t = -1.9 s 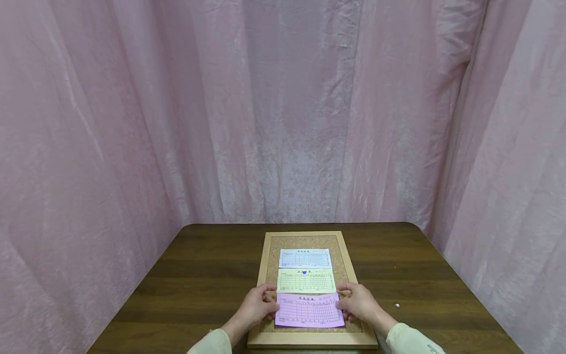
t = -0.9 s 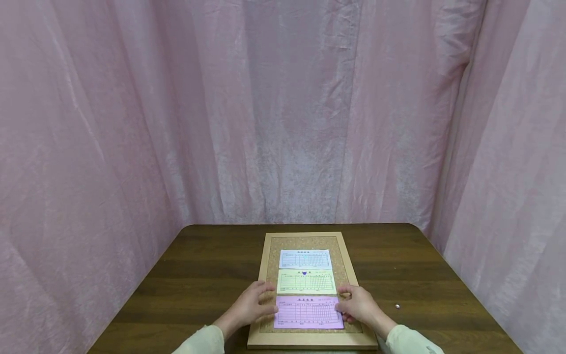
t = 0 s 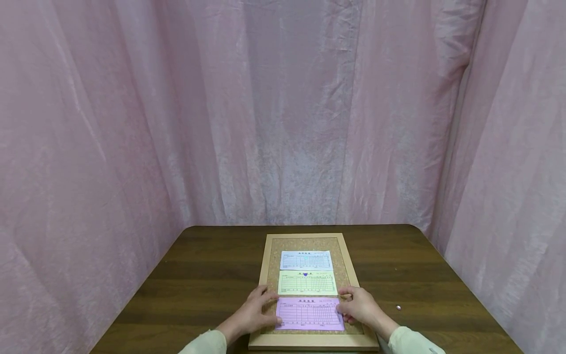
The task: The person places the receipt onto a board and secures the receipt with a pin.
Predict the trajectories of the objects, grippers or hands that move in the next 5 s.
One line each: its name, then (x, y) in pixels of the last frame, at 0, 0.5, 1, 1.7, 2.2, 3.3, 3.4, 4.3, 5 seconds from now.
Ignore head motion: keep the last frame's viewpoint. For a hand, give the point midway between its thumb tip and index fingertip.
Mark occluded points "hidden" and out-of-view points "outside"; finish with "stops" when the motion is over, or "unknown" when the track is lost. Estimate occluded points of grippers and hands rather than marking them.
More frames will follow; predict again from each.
right hand: (336, 301) (332, 302) (329, 309) (332, 313) (333, 313) (355, 286) (358, 282) (387, 276) (398, 287)

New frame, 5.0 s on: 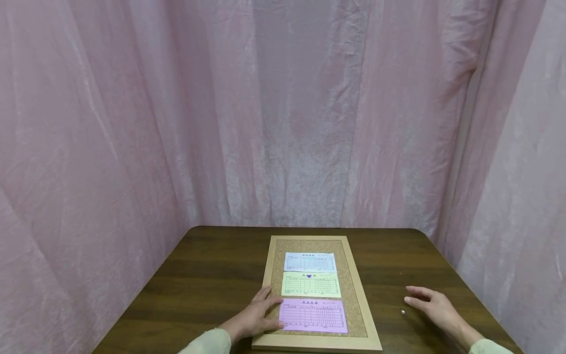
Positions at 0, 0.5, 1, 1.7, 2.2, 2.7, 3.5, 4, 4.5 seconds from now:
small pale pink push pin: (403, 312) (403, 312) hidden hidden hidden hidden (402, 304) (400, 299) (399, 296)
right hand: (402, 291) (400, 300) (397, 307) (397, 310) (397, 307) (397, 307) (396, 305) (395, 298) (394, 296)

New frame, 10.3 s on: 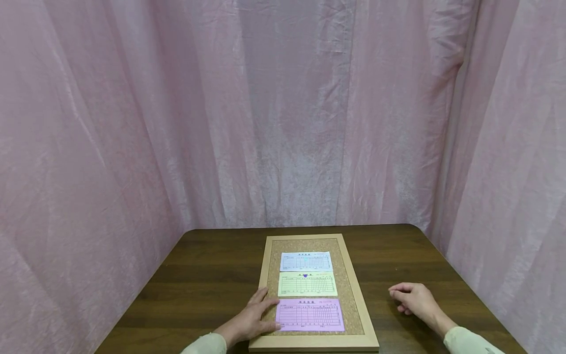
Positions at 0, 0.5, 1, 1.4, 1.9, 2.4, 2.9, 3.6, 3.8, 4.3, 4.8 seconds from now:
small pale pink push pin: (390, 292) (392, 289) (394, 288) (393, 290) (393, 289) (394, 288) (394, 285) (392, 282) (389, 281) (375, 279) (361, 279)
right hand: (386, 292) (388, 291) (390, 289) (390, 289) (389, 289) (390, 287) (391, 282) (386, 282) (384, 280) (371, 278) (357, 279)

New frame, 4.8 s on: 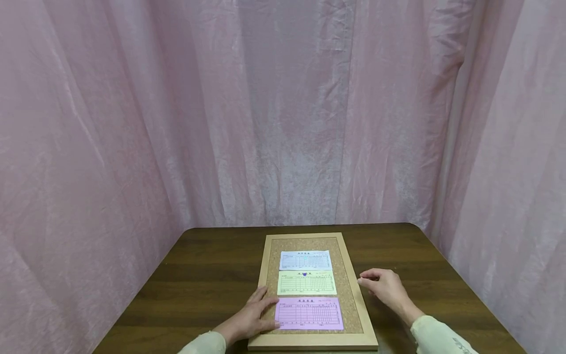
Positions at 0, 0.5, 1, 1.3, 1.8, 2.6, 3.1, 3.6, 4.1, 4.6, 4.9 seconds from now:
small pale pink push pin: (360, 278) (354, 279) (342, 281) (335, 283) (327, 284) (317, 290) (310, 295) (307, 298) stops
right hand: (356, 278) (349, 277) (338, 280) (331, 282) (322, 284) (312, 290) (305, 294) (303, 298) stops

